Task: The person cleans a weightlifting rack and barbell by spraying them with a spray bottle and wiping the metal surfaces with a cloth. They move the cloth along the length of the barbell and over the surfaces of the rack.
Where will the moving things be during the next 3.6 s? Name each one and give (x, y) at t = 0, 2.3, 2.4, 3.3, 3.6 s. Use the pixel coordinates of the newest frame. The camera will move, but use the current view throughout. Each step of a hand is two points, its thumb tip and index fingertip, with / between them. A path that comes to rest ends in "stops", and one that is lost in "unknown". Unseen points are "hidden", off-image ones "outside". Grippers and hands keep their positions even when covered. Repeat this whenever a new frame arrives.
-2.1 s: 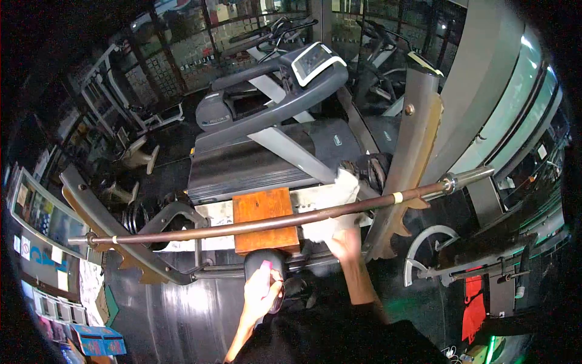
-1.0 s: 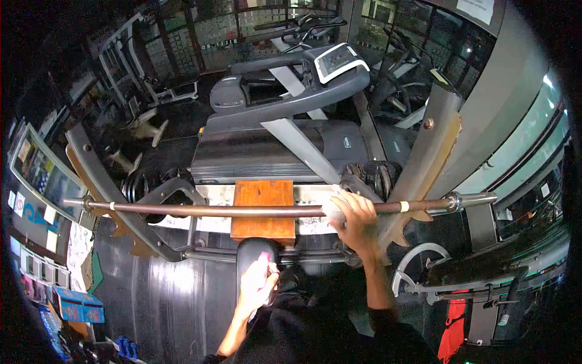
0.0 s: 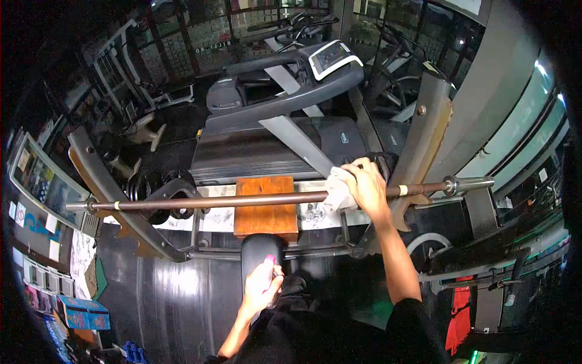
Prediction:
white cleaning cloth: (339, 189) (306, 205) (315, 213) (417, 209) (376, 188)
spray bottle with pink nozzle: (269, 276) (270, 289) (272, 295) (346, 301) (359, 281)
left hand: (280, 273)/(279, 267) (281, 283)/(277, 278) (283, 290)/(279, 285) (357, 300)/(355, 292) (369, 282)/(368, 273)
right hand: (349, 175)/(348, 165) (296, 201)/(299, 195) (308, 206)/(311, 205) (409, 214)/(415, 204) (375, 192)/(381, 178)

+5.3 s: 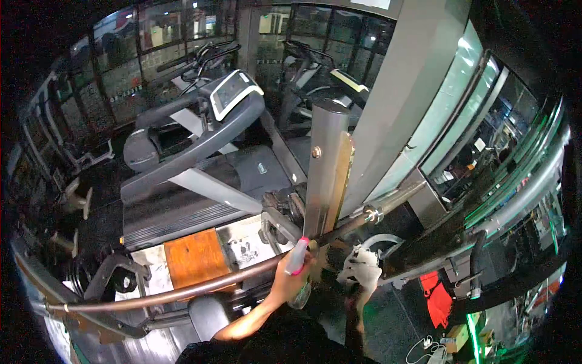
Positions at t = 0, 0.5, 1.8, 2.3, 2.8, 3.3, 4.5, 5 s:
white cleaning cloth: (360, 267) (355, 264) (336, 134) (330, 216) (345, 102) (322, 175) (341, 101) (324, 112)
spray bottle with pink nozzle: (299, 268) (296, 244) (280, 266) (277, 269) (277, 268) (274, 268) stops
left hand: (312, 260)/(308, 253) (313, 236)/(308, 234) (293, 265)/(292, 257) (292, 271)/(293, 261) (291, 269)/(292, 259) (289, 268)/(289, 263) (290, 271)/(292, 261) (286, 270)/(288, 258)
right hand: (341, 262)/(342, 262) (370, 261)/(371, 247) (353, 154)/(343, 129) (350, 217)/(343, 201) (313, 102)/(316, 97) (311, 183)/(313, 183) (355, 114)/(351, 94) (302, 127)/(310, 126)

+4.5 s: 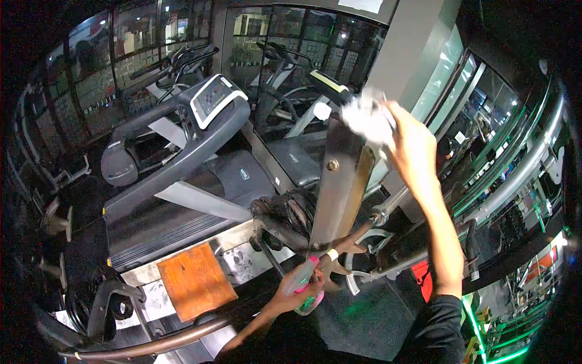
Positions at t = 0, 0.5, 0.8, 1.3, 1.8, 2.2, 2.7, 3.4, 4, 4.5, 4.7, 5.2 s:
white cleaning cloth: (368, 118) (331, 122) (317, 219) (318, 198) (356, 149) (334, 126) (340, 118) (353, 241) (364, 179) (375, 149) (348, 159) (390, 270)
spray bottle with pink nozzle: (306, 284) (302, 285) (300, 285) (299, 286) (304, 287) (299, 286) (300, 287) (300, 285) (302, 284) (324, 290) (334, 298) (356, 306)
left hand: (320, 284)/(320, 273) (316, 283)/(315, 272) (313, 281)/(312, 273) (316, 283)/(315, 279) (317, 285)/(318, 280) (312, 284)/(313, 275) (311, 283)/(311, 273) (314, 284)/(313, 273) (310, 281)/(312, 275) (328, 282)/(323, 274) (338, 290)/(329, 284) (361, 298)/(356, 293)
right hand: (381, 132)/(379, 112) (310, 138)/(317, 136) (307, 227)/(307, 225) (326, 211)/(323, 204) (368, 169)/(354, 149) (314, 140)/(318, 131) (361, 127)/(354, 108) (363, 242)/(359, 227) (359, 195)/(365, 178) (374, 186)/(374, 164) (344, 195)/(336, 185) (384, 251)/(370, 253)

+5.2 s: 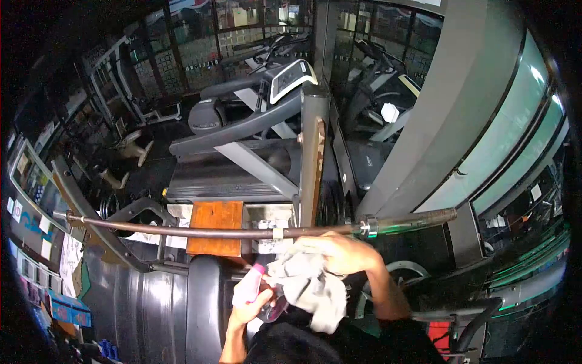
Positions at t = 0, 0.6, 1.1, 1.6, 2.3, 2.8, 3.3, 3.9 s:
white cleaning cloth: (309, 280) (319, 238) (386, 229) (331, 235) (318, 229) (326, 230) (428, 212) (459, 262)
spray bottle with pink nozzle: (258, 291) (263, 320) (256, 328) (273, 312) (319, 277) (318, 279) (350, 270) (378, 264)
left hand: (270, 289)/(269, 280) (278, 319)/(277, 309) (268, 328)/(267, 319) (287, 310)/(286, 301) (333, 274)/(330, 265) (330, 276)/(325, 268) (365, 272)/(360, 258) (392, 263)/(388, 257)
right hand: (318, 256)/(292, 244) (336, 246)/(329, 227) (385, 227)/(394, 210) (342, 237)/(334, 216) (327, 225)/(325, 214) (338, 229)/(333, 215) (426, 212)/(432, 204) (465, 267)/(465, 257)

